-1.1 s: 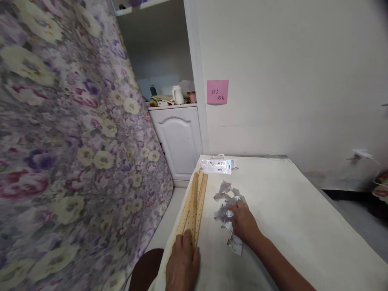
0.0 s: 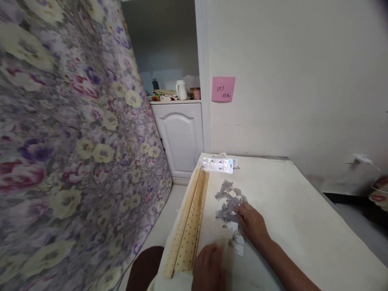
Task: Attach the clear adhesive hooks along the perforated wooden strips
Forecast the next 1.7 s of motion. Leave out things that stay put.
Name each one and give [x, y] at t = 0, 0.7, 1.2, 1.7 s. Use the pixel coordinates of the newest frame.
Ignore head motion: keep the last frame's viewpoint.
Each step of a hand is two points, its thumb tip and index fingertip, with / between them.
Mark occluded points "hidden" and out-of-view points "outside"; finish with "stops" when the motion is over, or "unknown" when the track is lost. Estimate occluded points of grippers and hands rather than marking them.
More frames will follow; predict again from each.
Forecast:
clear adhesive hook: [232, 193] [233, 192] [236, 188] [249, 225]
right hand: [241, 213]/[237, 215] [236, 196]/[236, 193] [236, 190]/[235, 186] [252, 225]/[251, 223]

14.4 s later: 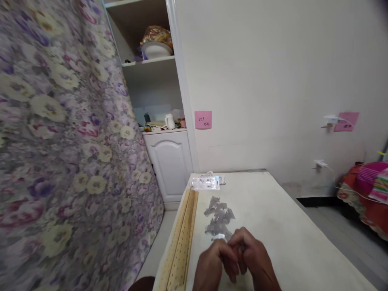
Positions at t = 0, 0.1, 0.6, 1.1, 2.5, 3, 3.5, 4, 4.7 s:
perforated wooden strip: [184, 238] [184, 238] [184, 238] [184, 238] [184, 238] [188, 226] [237, 235] [260, 264] [260, 267]
left hand: [219, 256]/[235, 273] [205, 232]/[228, 252] [202, 206]/[218, 227] [202, 204]/[216, 225] [195, 257]/[194, 257] [188, 255]/[184, 255] [212, 271]/[212, 259] [218, 282]/[223, 264] [205, 275]/[211, 259]
right hand: [245, 250]/[231, 258] [243, 232]/[230, 247] [249, 202]/[237, 227] [255, 200]/[244, 226] [235, 255]/[240, 281] [235, 265]/[239, 288] [241, 273]/outside [241, 287]/outside [272, 283]/[267, 266]

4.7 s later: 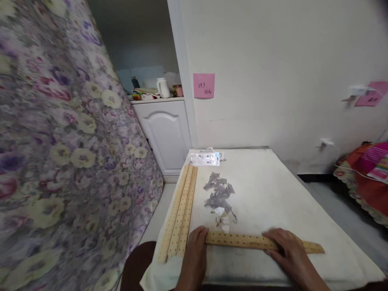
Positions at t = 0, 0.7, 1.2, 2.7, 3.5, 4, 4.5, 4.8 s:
clear adhesive hook: [226, 220] [225, 220] [229, 217] [206, 243] stops
left hand: [203, 244]/[208, 230] [197, 250]/[202, 229] [198, 249]/[201, 229] [206, 252]/[206, 256] [207, 246]/[208, 250] [207, 248]/[206, 252] stops
right hand: [268, 250]/[263, 236] [231, 217]/[228, 221] [234, 214]/[234, 219] [207, 232]/[205, 236] [210, 235]/[206, 233] stops

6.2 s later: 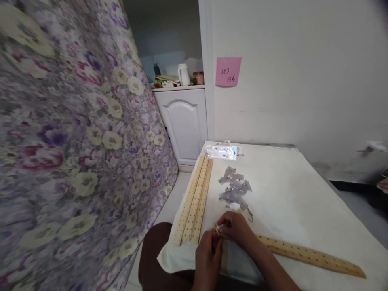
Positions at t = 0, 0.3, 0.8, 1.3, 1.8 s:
right hand: [223, 230]/[219, 226] [225, 228]/[220, 224] [271, 250]/[267, 237] [268, 252]/[265, 242] [247, 224]/[245, 224]

